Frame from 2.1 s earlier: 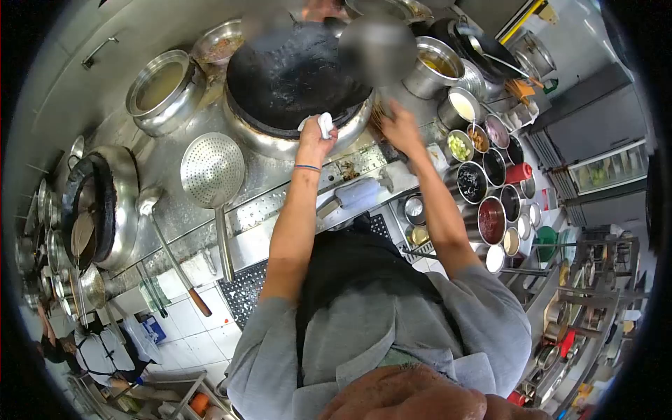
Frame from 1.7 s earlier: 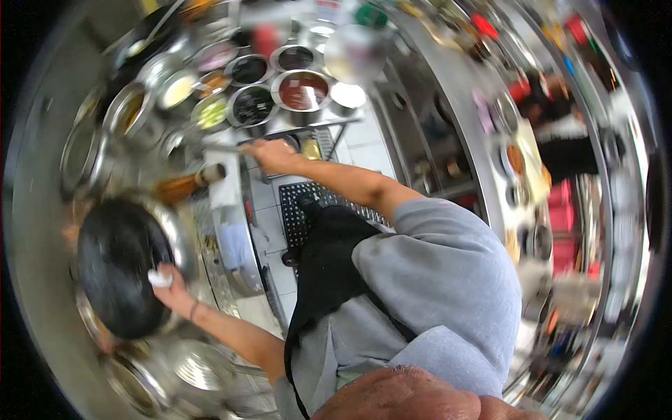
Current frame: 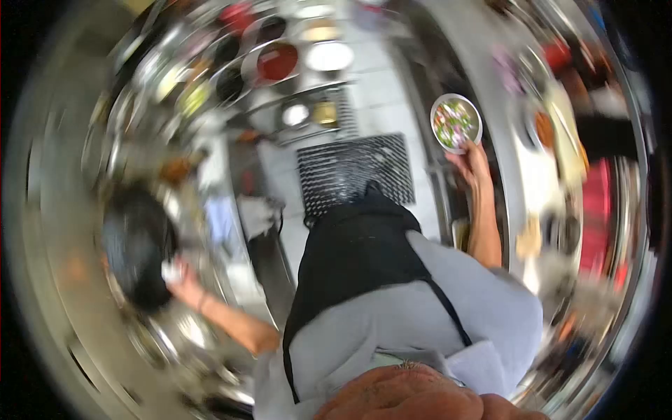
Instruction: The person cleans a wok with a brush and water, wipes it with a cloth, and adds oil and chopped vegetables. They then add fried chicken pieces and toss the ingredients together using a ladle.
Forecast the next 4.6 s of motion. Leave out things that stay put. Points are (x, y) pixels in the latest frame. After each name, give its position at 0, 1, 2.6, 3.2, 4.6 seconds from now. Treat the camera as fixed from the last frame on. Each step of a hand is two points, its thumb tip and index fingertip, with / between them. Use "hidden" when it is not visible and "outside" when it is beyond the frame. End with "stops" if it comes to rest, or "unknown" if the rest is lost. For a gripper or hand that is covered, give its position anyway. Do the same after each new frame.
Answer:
black wok: (139, 248) (147, 271) (147, 241) (135, 265) (135, 256)
small white cloth: (171, 272) (197, 276) (181, 267) (165, 256) (161, 248)
long steel ladle with dark wooden handle: (233, 131) (233, 131) (233, 131) (205, 117) (141, 202)
small metal bowl: (456, 123) (136, 266) (537, 177) hidden hidden
chopped vegetables: (455, 124) (156, 274) (159, 234) (142, 263) (135, 270)
left hand: (174, 264)/(174, 260) (187, 274)/(191, 275) (171, 263)/(175, 260) (159, 259)/(158, 257) (155, 252)/(154, 247)
right hand: (461, 143)/(460, 129) (140, 235)/(129, 247) (524, 165)/(515, 164) (212, 138)/(199, 129) (139, 204)/(141, 206)

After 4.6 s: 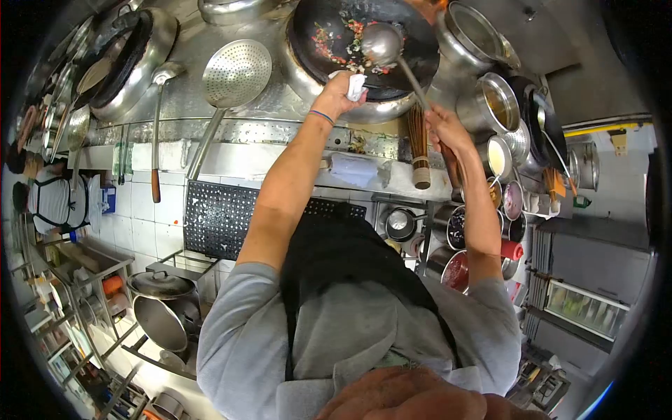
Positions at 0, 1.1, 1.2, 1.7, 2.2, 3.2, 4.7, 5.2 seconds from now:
long steel ladle with dark wooden handle: (414, 84) (448, 103) (459, 118) (392, 72) (397, 71) (413, 82) (410, 72) (408, 52)
right hand: (425, 110)/(419, 104) (475, 153)/(473, 126) (484, 167)/(484, 138) (396, 99)/(400, 81) (404, 99)/(408, 81) (433, 120)/(429, 99) (423, 107)/(425, 89) (402, 76)/(410, 60)

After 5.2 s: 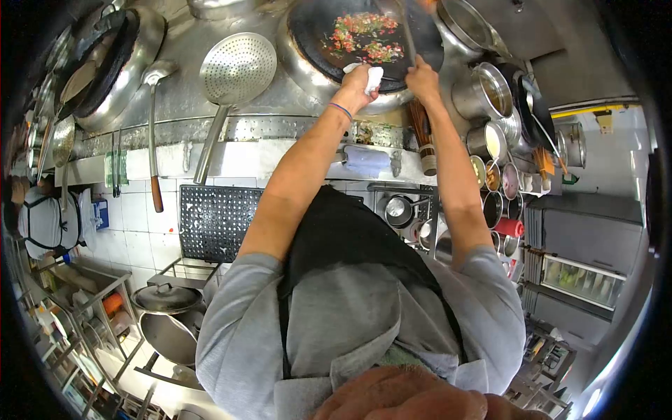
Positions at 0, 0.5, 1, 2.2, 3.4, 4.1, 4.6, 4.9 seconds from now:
black wok: (365, 38) (376, 37) (373, 55) (366, 51) (364, 50) (397, 92) (400, 134) (395, 120)
small white cloth: (373, 79) (381, 92) (387, 113) (348, 132) (341, 123) (332, 134) (344, 153) (344, 134)
long steel ladle with dark wooden handle: (411, 44) (427, 72) (449, 121) (428, 78) (404, 133) (440, 192) stops
chopped vegetables: (364, 37) (370, 62) (362, 59) (365, 24) (355, 61) (383, 114) (387, 150) (383, 136)
left hand: (368, 65)/(375, 72) (382, 81)/(386, 85) (385, 99)/(393, 103) (351, 115)/(353, 117) (347, 106)/(345, 112) (342, 124)/(342, 132) (362, 147)/(360, 152) (359, 133)/(356, 139)
right hand: (411, 69)/(417, 54) (447, 109)/(445, 89) (484, 165)/(479, 139) (444, 124)/(449, 104) (398, 185)/(406, 171) (439, 227)/(448, 225) (361, 401)/(362, 398) (346, 419)/(346, 418)

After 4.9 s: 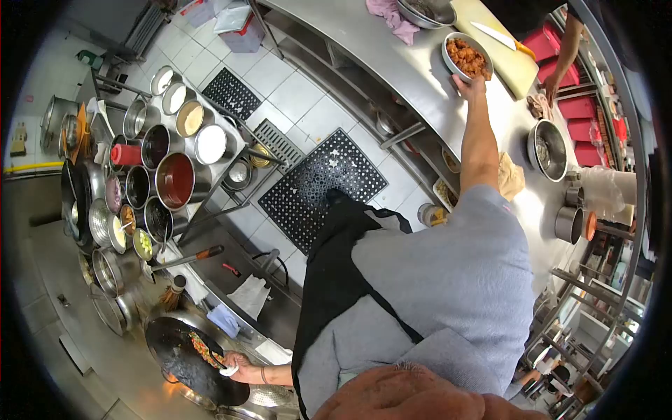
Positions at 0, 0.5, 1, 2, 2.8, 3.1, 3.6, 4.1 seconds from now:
black wok: (196, 360) (196, 360) (195, 367) (204, 381) (195, 371) (194, 365) stops
small white cloth: (228, 370) (229, 374) (245, 372) (243, 369) (247, 373) (244, 371) (237, 374) (234, 372)
shallow white bowl: (467, 58) (455, 71) (258, 162) (183, 391) (215, 172) (421, 93) (472, 104) (470, 101)
chopped vegetables: (206, 351) (206, 351) (208, 361) (234, 385) (232, 381) hidden hidden hidden
fried chicken pieces: (467, 58) (455, 73) (249, 185) (211, 388) (204, 368) (206, 359) (203, 353) (201, 354)
left hand: (220, 364)/(222, 361) (221, 367)/(224, 366) (235, 372)/(238, 367) (233, 370)/(236, 370) (236, 372)/(239, 367) (236, 374)/(238, 366) (226, 370)/(227, 365) (223, 369)/(225, 364)
right hand: (474, 73)/(471, 70) (463, 93)/(459, 85) (297, 157)/(291, 144) (171, 379)/(165, 382) (255, 178)/(249, 168) (428, 118)/(431, 105) (469, 122)/(467, 118) (382, 122)/(376, 122)

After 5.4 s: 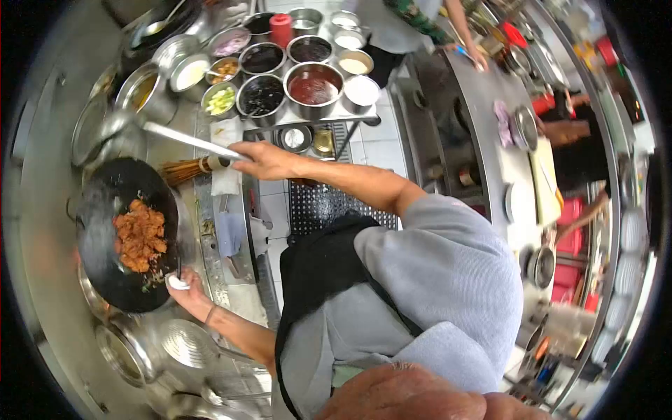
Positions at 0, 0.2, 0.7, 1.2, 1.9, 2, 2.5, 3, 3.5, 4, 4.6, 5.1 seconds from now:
black wok: (128, 234) (136, 239) (126, 250) (130, 256) (153, 236) (154, 237) (150, 242) (148, 240) (131, 250) (120, 269) (125, 262) (127, 266)
small white cloth: (178, 282) (181, 291) (170, 267) (180, 280) (205, 293) (206, 293) (211, 291) (208, 292) (183, 280) (156, 259) (155, 256) (161, 262)
long steel ladle with dark wooden handle: (189, 140) (206, 174) (152, 230) (190, 166) (362, 75) (360, 72) (346, 76) (345, 78) (336, 68) (151, 146) (145, 204) (140, 217)
fried chicken pieces: (140, 235) (141, 235) (120, 255) (128, 266) (162, 244) (162, 244) (157, 246) (156, 246) (133, 257) (126, 276) stops
left hand: (186, 277)/(188, 272) (172, 276)/(178, 269) (160, 265)/(164, 263) (166, 277)/(175, 273) (194, 287)/(202, 278) (194, 286)/(202, 278) (196, 285)/(207, 275) (194, 286)/(205, 277) (172, 279)/(179, 276) (146, 262)/(149, 257) (144, 256)/(147, 254) (156, 260)/(157, 259)
right hand: (237, 168)/(232, 156) (259, 175)/(243, 162) (179, 204)/(163, 203) (244, 176)/(232, 166) (362, 100)/(360, 90) (361, 99)/(358, 90) (350, 97)/(351, 88) (347, 94)/(343, 91) (358, 84)/(357, 85) (186, 161)/(180, 151) (169, 163)/(153, 171) (158, 186)/(143, 191)

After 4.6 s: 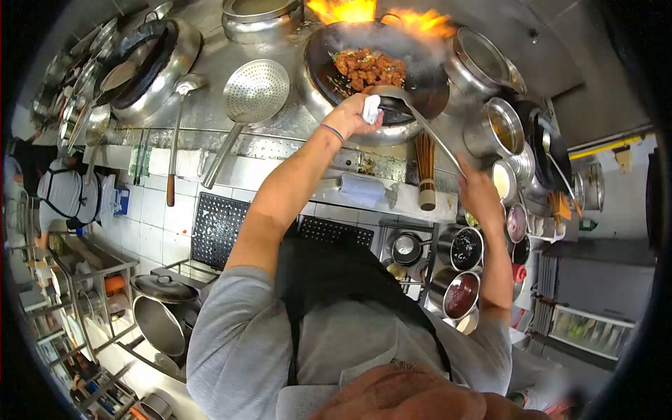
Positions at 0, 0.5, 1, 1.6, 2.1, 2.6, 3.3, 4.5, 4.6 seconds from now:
black wok: (377, 71) (376, 76) (367, 80) (370, 78) (376, 72) (378, 71) (370, 88) (365, 102) (365, 101)
small white cloth: (371, 108) (367, 117) (363, 127) (366, 122) (350, 125) (360, 104) (350, 150) (357, 105) (358, 105)
long steel ladle with dark wooden handle: (435, 136) (422, 121) (444, 162) (449, 159) (444, 120) (439, 160) (410, 110) (447, 158) (426, 149)
fried chicken pieces: (370, 69) (366, 71) (357, 77) (359, 75) (369, 43) (370, 72) (386, 83) hidden hidden
left hand: (374, 97)/(376, 102) (370, 111)/(371, 115) (367, 114)/(368, 120) (370, 112)/(369, 118) (351, 110)/(352, 118) (367, 84)/(370, 94) (355, 132)/(356, 139) (361, 80)/(363, 91) (363, 92)/(360, 95)
right hand: (462, 180)/(460, 158) (444, 155)/(444, 135) (475, 207)/(473, 179) (479, 202)/(478, 178) (453, 171)/(460, 153) (455, 202)/(457, 177) (420, 146)/(423, 126) (450, 187)/(456, 166) (438, 182)/(440, 160)

